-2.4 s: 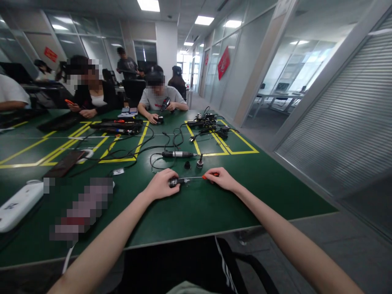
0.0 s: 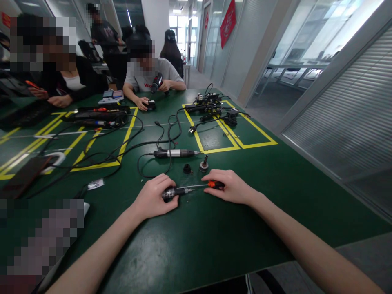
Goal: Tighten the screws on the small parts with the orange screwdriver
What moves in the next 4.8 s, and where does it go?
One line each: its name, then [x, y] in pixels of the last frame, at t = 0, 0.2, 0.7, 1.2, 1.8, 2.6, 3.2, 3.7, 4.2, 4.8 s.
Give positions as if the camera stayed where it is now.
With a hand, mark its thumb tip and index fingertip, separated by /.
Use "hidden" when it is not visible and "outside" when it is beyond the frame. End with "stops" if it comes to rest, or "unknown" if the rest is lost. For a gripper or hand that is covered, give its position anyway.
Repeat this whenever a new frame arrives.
right hand: [205, 189]/[200, 183] [208, 185]/[201, 184] [208, 180]/[203, 176] [208, 173]/[208, 176] [208, 175]/[208, 173] [208, 176]/[207, 174] [208, 178]/[208, 174] [208, 180]/[209, 174] [207, 180]/[209, 178] [208, 184]/[210, 179]

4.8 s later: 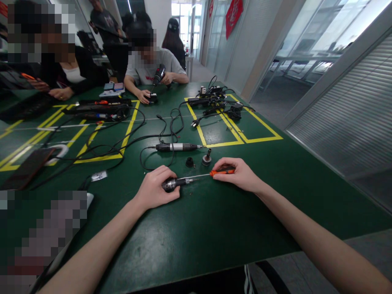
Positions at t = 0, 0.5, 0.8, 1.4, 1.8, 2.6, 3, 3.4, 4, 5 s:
right hand: [211, 177]/[213, 173] [212, 174]/[212, 168] [211, 169]/[212, 172] [212, 170]/[212, 169] [213, 174]/[211, 168] [211, 170]/[211, 170] [210, 174]/[210, 170] [212, 179]/[208, 178] [208, 172]/[209, 176] [212, 181]/[213, 178]

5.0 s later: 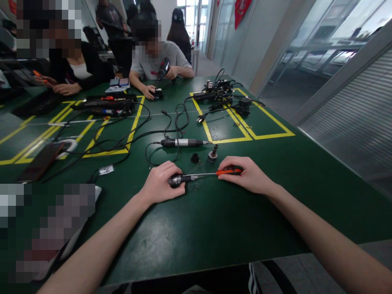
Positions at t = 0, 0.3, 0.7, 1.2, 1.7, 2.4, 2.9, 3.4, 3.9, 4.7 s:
right hand: [218, 177]/[219, 174] [217, 166]/[216, 173] [217, 168]/[218, 164] [218, 167]/[217, 161] [218, 168]/[219, 160] [220, 161]/[222, 170] [220, 164]/[220, 165] [220, 161]/[221, 164] [219, 167]/[219, 164] [218, 162]/[219, 169]

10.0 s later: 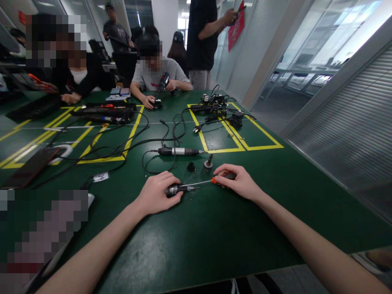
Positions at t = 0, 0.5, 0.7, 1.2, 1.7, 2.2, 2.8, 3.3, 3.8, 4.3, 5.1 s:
right hand: [212, 178]/[214, 178] [213, 180]/[213, 179] [213, 177]/[214, 183] [212, 177]/[213, 182] [212, 181]/[213, 179] [212, 179]/[215, 181] [213, 187]/[211, 183] [213, 180]/[212, 179] [212, 184]/[210, 183] [211, 188]/[209, 186] [210, 187]/[207, 188]

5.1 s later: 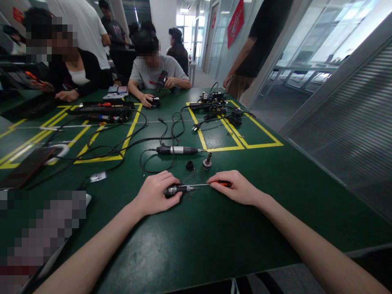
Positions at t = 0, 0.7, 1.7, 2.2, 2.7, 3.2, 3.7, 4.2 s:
right hand: [209, 186]/[206, 187] [208, 187]/[207, 189] [211, 176]/[212, 175] [213, 174]/[216, 173] [213, 174]/[216, 173] [213, 176]/[214, 171] [214, 174]/[216, 173] [214, 170]/[216, 177]

